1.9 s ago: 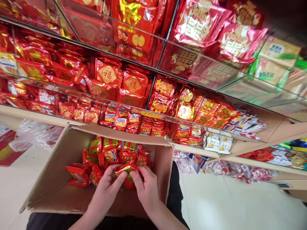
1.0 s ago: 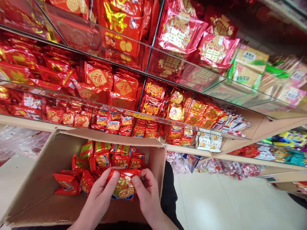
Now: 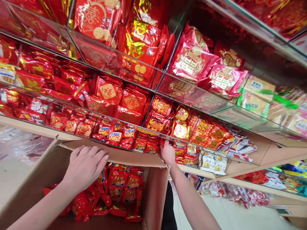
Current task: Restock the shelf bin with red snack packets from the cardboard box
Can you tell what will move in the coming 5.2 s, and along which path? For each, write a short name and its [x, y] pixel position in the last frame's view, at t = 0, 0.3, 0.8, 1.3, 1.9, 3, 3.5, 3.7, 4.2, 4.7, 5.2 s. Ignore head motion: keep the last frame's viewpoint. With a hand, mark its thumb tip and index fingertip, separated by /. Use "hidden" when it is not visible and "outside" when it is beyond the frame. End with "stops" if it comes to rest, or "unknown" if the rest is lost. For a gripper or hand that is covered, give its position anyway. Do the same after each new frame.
red snack packet: hidden hidden hidden hidden hidden hidden hidden hidden [122, 192] [123, 194] [135, 193]
open cardboard box: [96, 193] [96, 189] [98, 187] [102, 181] [101, 185] [101, 181] stops
left hand: [106, 157]/[106, 155] [106, 157]/[106, 154] [107, 156]/[106, 153] [106, 156]/[106, 153] [105, 156]/[105, 154] [100, 185]/[111, 176] [101, 173]/[106, 166] [101, 169]/[104, 170] [121, 182]/[119, 173] [119, 182]/[117, 188] [126, 194]/[128, 177]
right hand: [164, 145]/[165, 143] [164, 144]/[163, 144] [156, 146]/[158, 145] [156, 145]/[158, 143] [152, 150]/[149, 149] [178, 169]/[174, 170] unknown

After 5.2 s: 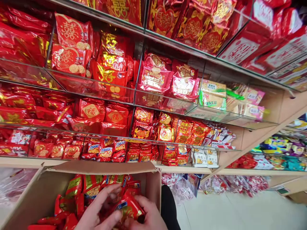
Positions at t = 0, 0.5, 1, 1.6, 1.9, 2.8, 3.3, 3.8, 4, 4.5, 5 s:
red snack packet: [129, 207] [132, 208] [183, 179] [146, 153] [136, 156] hidden hidden hidden hidden hidden hidden
red snack packet: hidden hidden hidden hidden hidden hidden hidden [88, 223] [101, 217] [114, 211] [144, 190]
open cardboard box: [91, 208] [91, 208] outside [85, 223] [89, 207] [83, 210] [78, 219] stops
left hand: [119, 210]/[121, 192] [126, 198]/[123, 199] [111, 180]/[110, 170] [95, 186]/[99, 179] [95, 182]/[98, 176] [92, 194]/[100, 186] [87, 225]/[92, 218] [86, 207]/[85, 212] [97, 199]/[96, 201] [109, 203]/[108, 195] [122, 204]/[125, 181]
right hand: [123, 225]/[124, 205] [136, 219]/[136, 212] [184, 183]/[183, 177] [149, 157]/[147, 153] [141, 158]/[140, 155] [153, 157]/[152, 161] [158, 165]/[158, 168] [151, 156]/[152, 157] [141, 187]/[143, 176] [126, 204]/[124, 203] [156, 184]/[151, 179]

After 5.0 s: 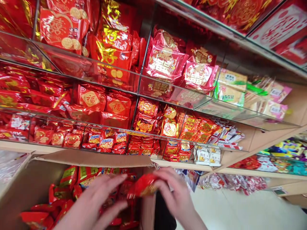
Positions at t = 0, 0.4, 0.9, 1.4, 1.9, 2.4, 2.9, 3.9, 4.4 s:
red snack packet: [145, 186] [151, 150] [150, 151] hidden hidden hidden hidden hidden hidden
red snack packet: hidden hidden hidden hidden hidden hidden hidden [128, 208] [174, 163]
open cardboard box: [84, 199] [85, 201] [84, 200] [85, 200] [85, 200] [80, 209] [80, 209] [80, 209] [85, 198]
left hand: [121, 198]/[125, 176] [102, 159]/[99, 160] [101, 160]/[99, 159] [101, 160]/[98, 160] [101, 160]/[99, 159] [96, 194]/[109, 187] [120, 220]/[119, 226] [123, 192]/[126, 182] [110, 161]/[107, 159]
right hand: [158, 181]/[153, 175] [158, 149]/[157, 149] [155, 155]/[154, 150] [145, 152]/[146, 147] [141, 151]/[140, 149] [163, 159]/[161, 164] [116, 224]/[112, 224] [137, 202]/[133, 196] [178, 163]/[179, 160]

